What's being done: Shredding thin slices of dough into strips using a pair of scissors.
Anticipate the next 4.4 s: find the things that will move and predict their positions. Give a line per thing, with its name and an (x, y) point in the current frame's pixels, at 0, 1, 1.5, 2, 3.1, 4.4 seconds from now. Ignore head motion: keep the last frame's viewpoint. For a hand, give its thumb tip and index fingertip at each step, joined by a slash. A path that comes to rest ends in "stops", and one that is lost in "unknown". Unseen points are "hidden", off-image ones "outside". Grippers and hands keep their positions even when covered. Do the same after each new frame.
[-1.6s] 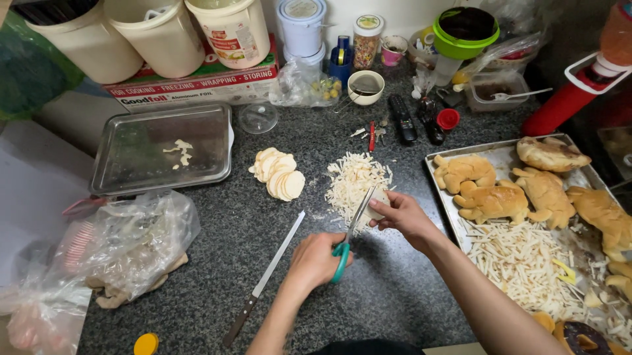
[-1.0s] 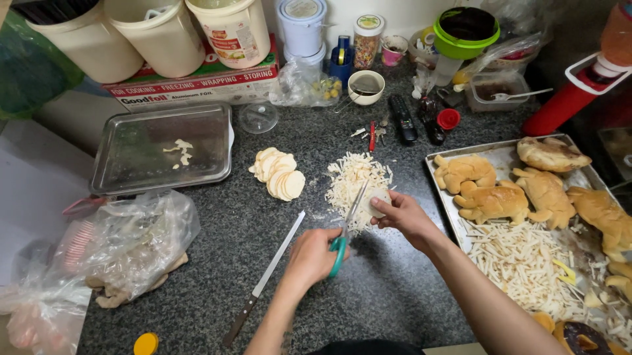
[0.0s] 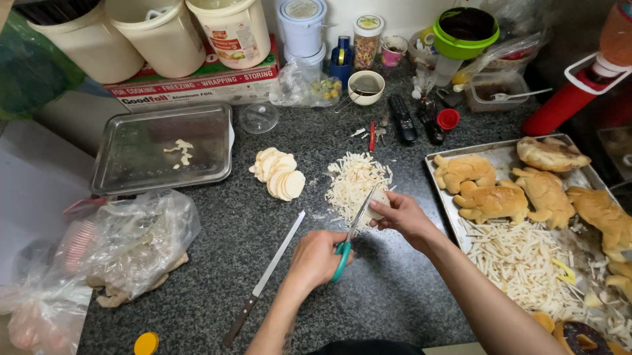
left hand: (351, 256)/(349, 250) (351, 258)/(350, 249) (352, 256)/(351, 243) (352, 257)/(346, 239) stops

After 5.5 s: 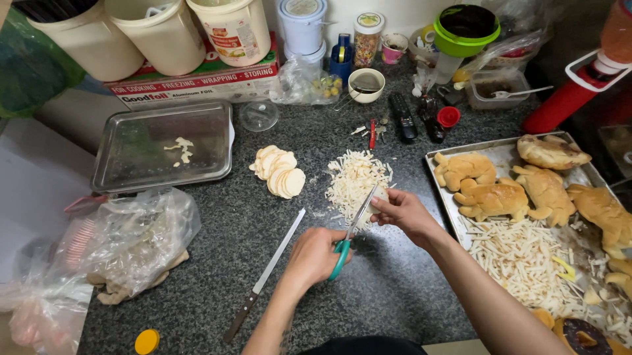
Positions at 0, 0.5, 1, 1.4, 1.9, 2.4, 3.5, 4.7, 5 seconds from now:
left hand: (351, 255)/(349, 252) (348, 254)/(344, 234) (352, 253)/(347, 237) (352, 254)/(349, 241) (351, 255)/(351, 247) (346, 252)/(342, 233) (351, 253)/(349, 238) stops

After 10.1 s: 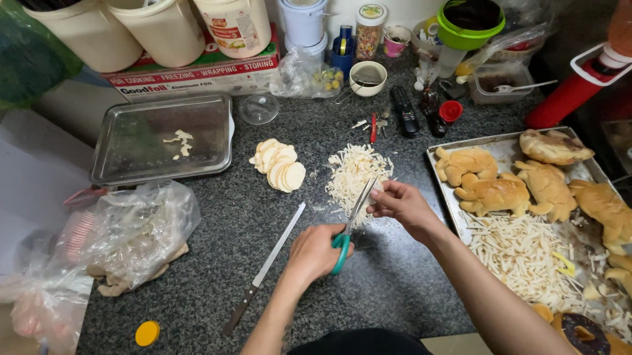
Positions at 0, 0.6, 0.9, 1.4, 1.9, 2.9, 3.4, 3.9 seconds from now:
left hand: (350, 250)/(349, 242) (351, 249)/(349, 244) (346, 246)/(342, 227) (351, 250)/(350, 243) (350, 249)/(351, 243) (351, 249)/(349, 235) (351, 249)/(350, 239) (350, 249)/(344, 232)

